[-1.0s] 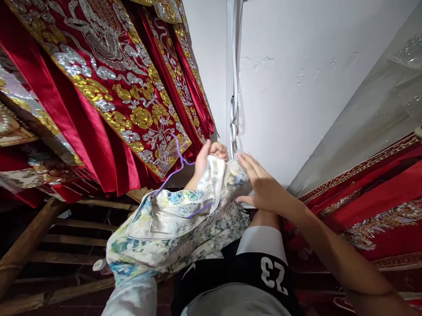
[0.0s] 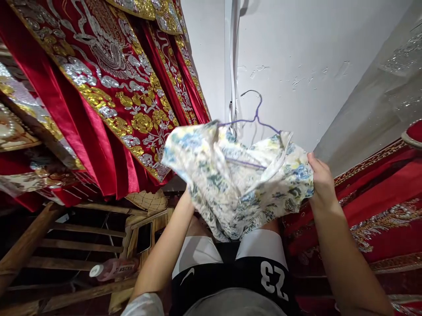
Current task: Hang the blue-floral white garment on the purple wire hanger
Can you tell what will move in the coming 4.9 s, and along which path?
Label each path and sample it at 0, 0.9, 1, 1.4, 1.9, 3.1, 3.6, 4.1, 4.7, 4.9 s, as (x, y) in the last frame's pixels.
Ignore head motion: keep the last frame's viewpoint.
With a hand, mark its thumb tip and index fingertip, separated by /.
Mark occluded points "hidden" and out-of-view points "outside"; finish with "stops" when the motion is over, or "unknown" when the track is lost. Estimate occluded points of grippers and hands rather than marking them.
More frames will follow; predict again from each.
blue-floral white garment: (236, 180) (228, 182) (229, 183) (227, 181) (236, 174) (222, 170) (235, 190) (237, 213) (232, 194) (233, 193)
purple wire hanger: (254, 127) (237, 136) stops
left hand: (206, 159)/(215, 163) (234, 215)/(230, 205) (235, 217)/(231, 207) (218, 209)/(200, 202) (241, 212)/(245, 214) (165, 152)/(174, 149) (198, 183)/(199, 185) (238, 186)/(241, 183) (202, 198)/(197, 206) (195, 189)/(191, 194)
right hand: (304, 151)/(298, 157) (239, 203)/(244, 216) (238, 205)/(243, 214) (244, 207)/(248, 216) (250, 178)/(250, 183) (244, 185)/(242, 191) (250, 207)/(256, 217) (238, 192)/(229, 198) (243, 161)/(245, 165) (252, 163)/(257, 168)

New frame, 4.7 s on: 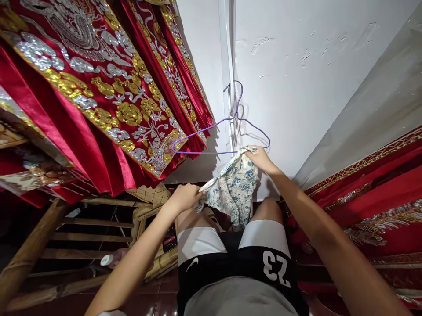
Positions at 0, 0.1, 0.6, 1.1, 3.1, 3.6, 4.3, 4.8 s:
blue-floral white garment: (234, 187) (234, 186) (234, 180) (230, 186) (182, 217) (226, 181) (221, 177) (238, 166)
purple wire hanger: (228, 130) (228, 130) (228, 130) (243, 129) hidden hidden (230, 124) (230, 124)
left hand: (203, 191)/(198, 199) (195, 182)/(192, 188) (195, 169)/(193, 171) (202, 140)/(208, 137) unknown
right hand: (245, 152)/(247, 156) (254, 153)/(260, 158) (270, 153)/(275, 159) (260, 160)/(267, 167) (237, 298)/(226, 196) (247, 201)/(241, 211) (234, 202)/(237, 211) (233, 189)/(235, 197)

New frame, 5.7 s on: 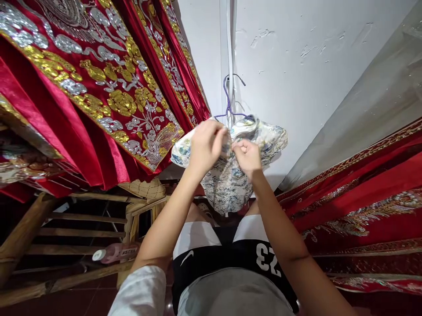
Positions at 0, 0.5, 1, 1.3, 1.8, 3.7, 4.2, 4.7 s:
blue-floral white garment: (229, 171) (230, 169) (243, 196) (235, 203) (230, 177) (224, 168) (174, 221) (220, 160)
purple wire hanger: (230, 115) (230, 115) (230, 115) (230, 115) (230, 115) hidden (192, 166) (235, 110)
left hand: (221, 128)/(222, 134) (183, 172)/(185, 170) (234, 187)/(237, 191) (230, 189)/(230, 196) (195, 180)/(192, 185) unknown
right hand: (231, 144)/(236, 153) (239, 184)/(242, 191) unknown

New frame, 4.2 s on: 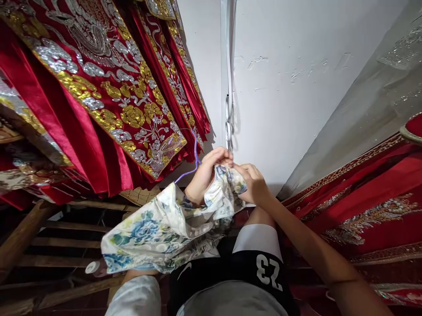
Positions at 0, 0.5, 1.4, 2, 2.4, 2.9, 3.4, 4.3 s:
blue-floral white garment: (175, 228) (220, 168) (228, 176) (230, 168) (235, 171) (234, 175) (234, 172) (228, 222)
purple wire hanger: (196, 174) (235, 123) (236, 128) stops
left hand: (223, 148)/(224, 156) (209, 181)/(209, 175) (225, 206)/(222, 200) (233, 208)/(235, 212) (240, 208)/(239, 210) (225, 136)/(227, 139) unknown
right hand: (238, 187)/(231, 164) (260, 154)/(266, 131) (234, 204)/(234, 217) (236, 182)/(236, 192) (241, 137)/(241, 147) (236, 153)/(236, 163) (244, 193)/(244, 202) (227, 212)/(225, 206)

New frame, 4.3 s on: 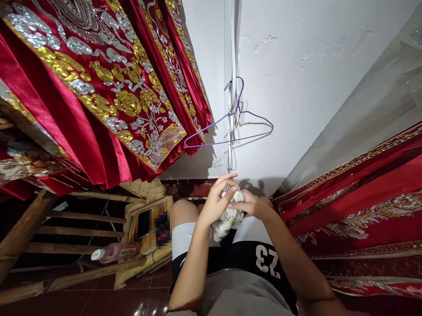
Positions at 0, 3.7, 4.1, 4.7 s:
blue-floral white garment: (229, 215) (223, 174) (223, 172) (232, 165)
right hand: (229, 205)/(226, 199) (248, 198)/(242, 204) (233, 200)/(233, 206) (231, 201)/(230, 207)

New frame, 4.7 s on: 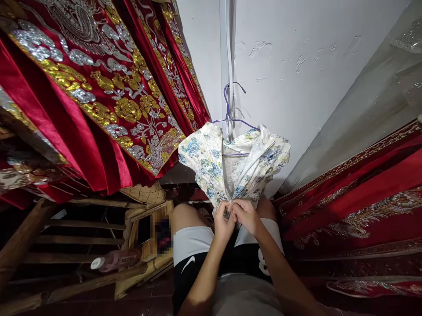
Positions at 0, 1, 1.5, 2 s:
blue-floral white garment: (232, 167) (230, 171) (230, 169) (251, 185)
left hand: (232, 210)/(233, 211) (220, 133)/(220, 136) unknown
right hand: (232, 204)/(231, 210) (234, 151)/(236, 159) (239, 186)/(241, 193) unknown

